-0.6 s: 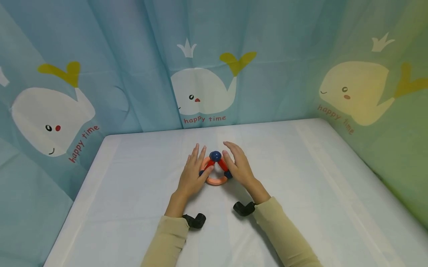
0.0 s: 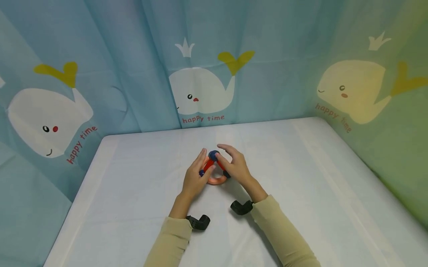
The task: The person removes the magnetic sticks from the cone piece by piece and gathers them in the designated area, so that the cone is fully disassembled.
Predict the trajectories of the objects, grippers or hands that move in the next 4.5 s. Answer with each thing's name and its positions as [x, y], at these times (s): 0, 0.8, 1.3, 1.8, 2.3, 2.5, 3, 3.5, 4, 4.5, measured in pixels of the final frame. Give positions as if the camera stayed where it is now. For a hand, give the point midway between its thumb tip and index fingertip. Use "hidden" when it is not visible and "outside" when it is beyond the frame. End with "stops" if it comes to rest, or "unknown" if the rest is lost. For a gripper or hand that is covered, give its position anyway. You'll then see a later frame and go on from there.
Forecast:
left hand: [218, 158] [219, 162] [218, 162] [218, 161] [216, 161] [215, 161] [212, 158] [220, 168] [227, 167] [228, 167]

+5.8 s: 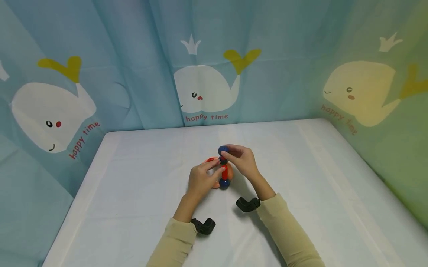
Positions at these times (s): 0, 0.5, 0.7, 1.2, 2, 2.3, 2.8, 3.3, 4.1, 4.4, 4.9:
blue magnetic ball: [223, 151] [223, 149] [224, 149] [225, 149] [239, 144] [241, 145] [244, 146] stops
left hand: [229, 163] [232, 153] [233, 153] [234, 154] [235, 154] [234, 154] [234, 154] [234, 154] [229, 173] [232, 182] [236, 183]
right hand: [232, 150] [232, 147] [232, 148] [234, 147] [247, 143] [250, 144] [252, 145] [253, 147] [255, 153] [247, 160] [237, 169]

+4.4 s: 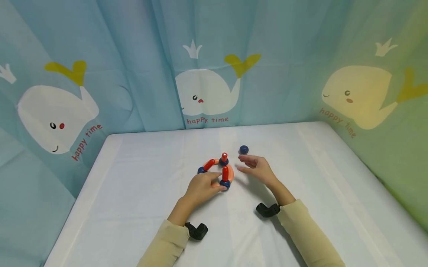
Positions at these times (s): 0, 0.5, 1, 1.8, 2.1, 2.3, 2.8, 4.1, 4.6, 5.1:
short red magnetic stick: [225, 174] [225, 173] [224, 171] [226, 169] [229, 167] [234, 166] [247, 165] stops
left hand: [232, 183] [236, 185] [235, 181] [235, 181] [235, 180] [236, 181] [235, 180] [235, 180] [208, 167] [208, 169]
right hand: [247, 162] [237, 171] [231, 173] [232, 171] [235, 170] [241, 169] [255, 168] [256, 168] [259, 163] [247, 163]

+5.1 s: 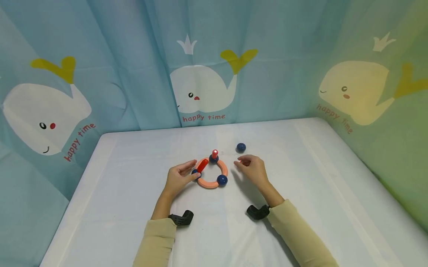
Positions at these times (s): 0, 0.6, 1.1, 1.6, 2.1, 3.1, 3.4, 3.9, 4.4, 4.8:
short red magnetic stick: [202, 165] [202, 165] [203, 164] [203, 164] [203, 164] [227, 164] [246, 158] [256, 162] [252, 166] [249, 166]
right hand: [245, 162] [216, 170] [210, 167] [210, 166] [210, 165] [236, 165] [253, 159] [264, 162] [260, 164] [259, 162]

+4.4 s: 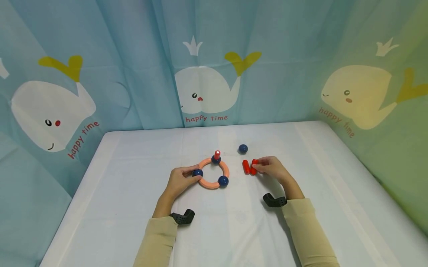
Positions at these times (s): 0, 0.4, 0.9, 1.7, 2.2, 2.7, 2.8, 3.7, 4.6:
short red magnetic stick: [217, 155] [217, 155] [217, 155] [217, 155] [217, 159] [217, 159] [217, 159] [235, 161] [262, 162]
left hand: [209, 172] [208, 172] [209, 171] [225, 158] [225, 162] stops
right hand: [262, 165] [261, 163] [262, 161] [264, 155] [240, 159] [224, 161] [224, 161] [240, 163] [269, 165]

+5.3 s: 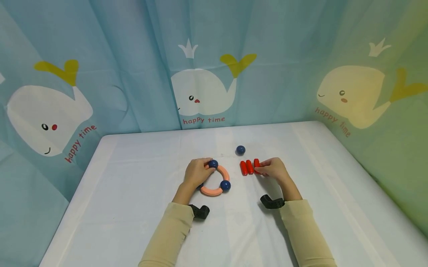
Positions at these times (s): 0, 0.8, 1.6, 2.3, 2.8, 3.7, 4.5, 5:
left hand: [222, 163] [222, 163] [228, 169] [228, 194] [227, 193] [226, 196] [219, 184] [210, 184]
right hand: [266, 168] [265, 168] [263, 156] [233, 179] [230, 187] [233, 184] [225, 186] [222, 197]

